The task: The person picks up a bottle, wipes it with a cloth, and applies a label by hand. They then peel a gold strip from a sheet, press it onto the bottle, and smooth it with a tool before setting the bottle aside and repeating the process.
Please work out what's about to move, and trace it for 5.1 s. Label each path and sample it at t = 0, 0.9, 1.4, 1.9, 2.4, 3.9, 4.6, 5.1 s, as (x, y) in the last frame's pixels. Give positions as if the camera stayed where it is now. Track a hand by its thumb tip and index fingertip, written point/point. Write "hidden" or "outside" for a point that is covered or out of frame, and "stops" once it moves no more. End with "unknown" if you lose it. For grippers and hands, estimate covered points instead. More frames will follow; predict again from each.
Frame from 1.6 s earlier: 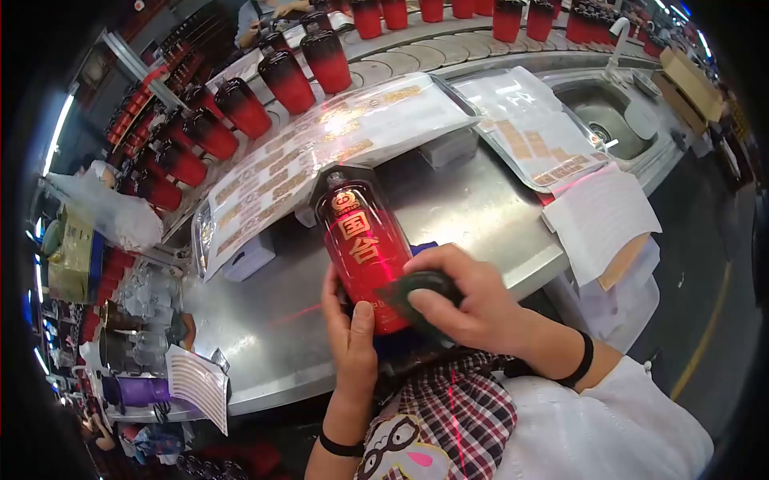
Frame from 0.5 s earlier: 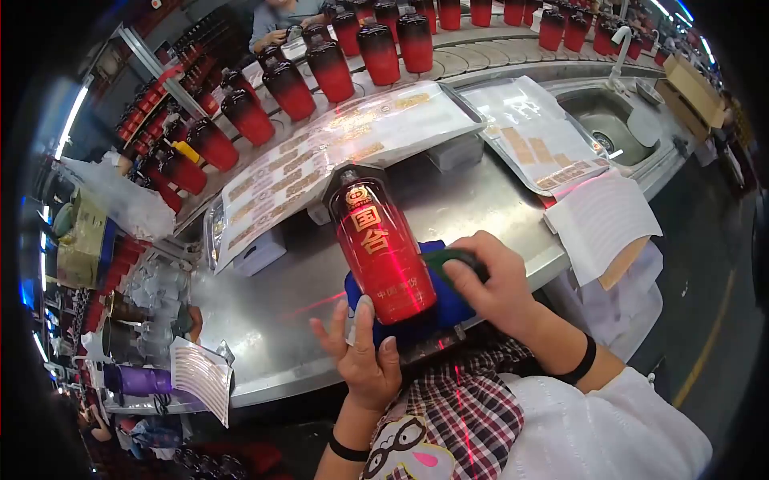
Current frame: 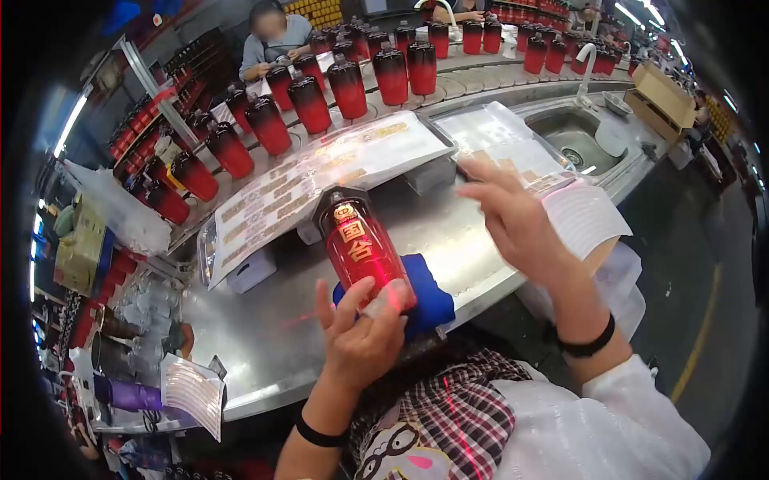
gold patterned label with round emblem: (373, 134) (389, 138) (467, 132) (438, 168) (365, 262) (377, 273) (375, 278) (368, 273)
left hand: (395, 316)/(400, 287) (351, 320)/(338, 296) (352, 317)/(337, 298) (312, 242)/(290, 204) (339, 294)/(338, 297) (349, 280)/(344, 292) (348, 280)/(342, 293) (371, 314)/(322, 276)
right hand: (491, 207)/(462, 189) (422, 124)/(436, 120) (500, 126)/(505, 125) (397, 110)/(403, 103) (418, 225)/(428, 226) (425, 254)/(433, 259) (427, 240)/(427, 224) (392, 268)/(392, 218)

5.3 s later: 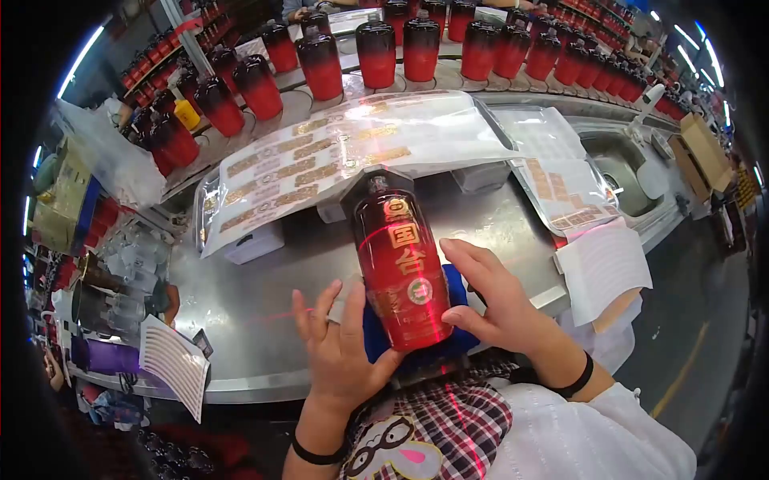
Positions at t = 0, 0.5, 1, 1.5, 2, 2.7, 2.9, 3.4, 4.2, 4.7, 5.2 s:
dark green scraper: hidden hidden hidden hidden hidden (472, 282) (464, 285) (478, 268) (462, 281) (477, 284) (479, 303)
left hand: (407, 344)/(359, 286) (435, 348)/(386, 295) (430, 332)/(378, 283) (432, 340)/(378, 283) (431, 339)/(387, 283) (440, 345)/(373, 281) (436, 345)/(361, 281) (442, 341)/(393, 280) (439, 345)/(376, 279) (444, 337)/(458, 282) (420, 337)/(387, 294)
right hand: (443, 319)/(445, 246) (439, 336)/(426, 285) (438, 337)/(427, 286) (444, 338)/(440, 284) (449, 333)/(446, 282) (472, 270)/(468, 257) (465, 269)/(465, 259) (479, 287)/(481, 252) (469, 264)/(466, 248) (483, 268)/(477, 256) (466, 316)/(471, 300)

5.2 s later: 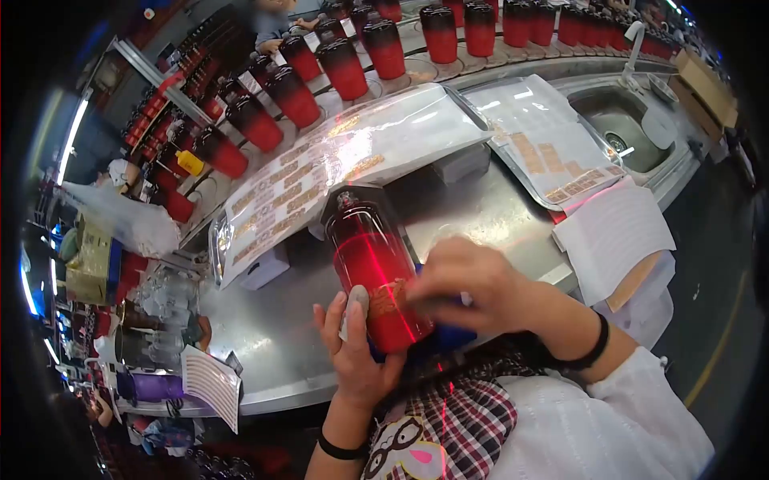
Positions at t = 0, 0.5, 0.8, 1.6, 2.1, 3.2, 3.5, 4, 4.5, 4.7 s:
dark green scraper: (435, 302) (426, 350) (407, 289) (410, 359) (397, 360) (387, 313) (410, 289) (413, 290) (517, 262) hidden
left hand: (404, 338)/(355, 302) (402, 339)/(342, 301) (402, 342)/(338, 304) (395, 340)/(331, 302) (398, 343)/(324, 304) (410, 340)/(339, 295) (414, 340)/(339, 295) stops
right hand: (427, 317)/(422, 301) (421, 351)/(400, 339) (417, 318)/(403, 299) (417, 343)/(390, 330) (408, 364)/(382, 346) (408, 331)/(392, 311) (407, 278)/(408, 261) (407, 276)/(407, 255) (523, 266)/(521, 246) (618, 244)/(609, 229)

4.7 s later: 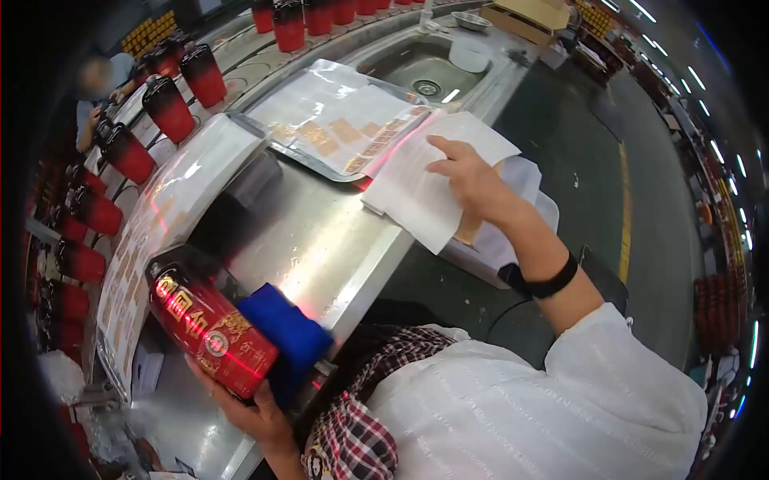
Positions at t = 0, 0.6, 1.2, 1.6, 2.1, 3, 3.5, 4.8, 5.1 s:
red and black bottle: (210, 326) hidden hidden (215, 321) (216, 325) (220, 332) (218, 332) (210, 339) (198, 349)
gold patterned label with round emblem: (219, 340) hidden hidden (219, 332) (221, 336) (225, 343) (227, 343) (227, 346) (217, 359)
white cover sheet: (435, 178) (442, 167) (442, 167) (438, 166) (438, 165) (546, 116) hidden hidden hidden
thin gold strip: hidden hidden hidden hidden hidden hidden hidden (321, 238) (262, 397)
right hand: (448, 178)/(431, 168) (456, 237)/(447, 209) (450, 229)/(451, 217) (440, 221)/(441, 210) (440, 216)/(439, 210) (576, 132)/(571, 133) (421, 146)/(397, 148) (334, 239)/(334, 234) (276, 395)/(268, 388)

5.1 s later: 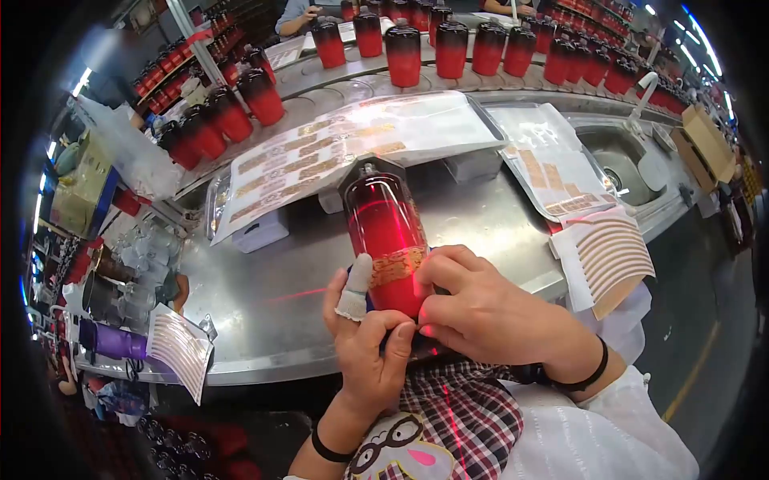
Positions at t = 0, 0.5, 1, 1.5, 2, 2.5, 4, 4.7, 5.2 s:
thin gold strip: (417, 324) (407, 310) (417, 310) (416, 312) (420, 309) (424, 309) (434, 306) (433, 306) (440, 302)
left hand: (414, 325)/(404, 318) (372, 309)/(370, 307) (393, 306)/(364, 288) (386, 318)/(360, 299) (400, 307)/(369, 291) (407, 336)/(410, 336) (410, 334)/(421, 333) (411, 333)/(418, 334) (418, 328)/(425, 329)
right hand: (434, 330)/(438, 319) (433, 308)/(443, 298) (441, 308)/(447, 300) (441, 308)/(447, 299) (442, 310)/(446, 301) (444, 308)/(448, 300) (455, 303)/(456, 295) stops

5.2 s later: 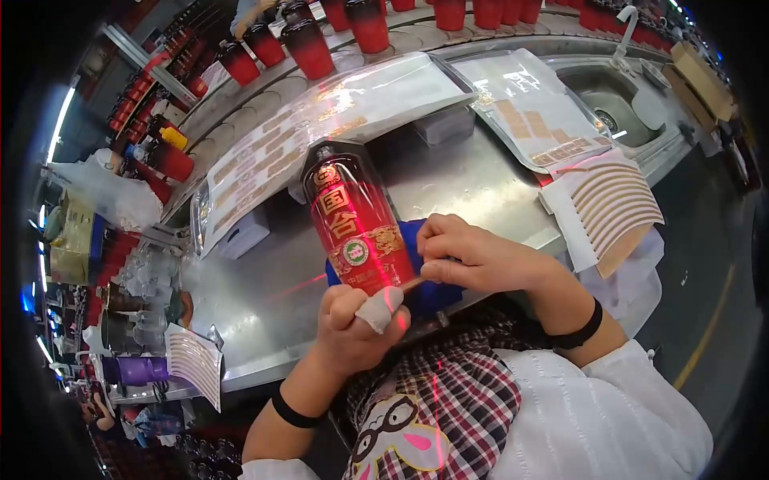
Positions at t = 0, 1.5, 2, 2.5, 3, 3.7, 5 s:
gold patterned label with round emblem: (363, 250) (367, 248) (363, 251) (356, 253) (345, 258) (339, 262) (380, 244)
left hand: (394, 312)/(398, 314) (389, 315)/(396, 315) (384, 320)/(391, 316) (387, 319)/(398, 318) (392, 313)/(405, 310) (403, 307)/(415, 303) (391, 284)/(325, 246)
right hand: (425, 281)/(434, 272) (438, 279)/(450, 269) (438, 279)/(451, 270) (432, 279)/(441, 270) (426, 280)/(433, 271) (425, 281)/(426, 269) (413, 301)/(433, 280)

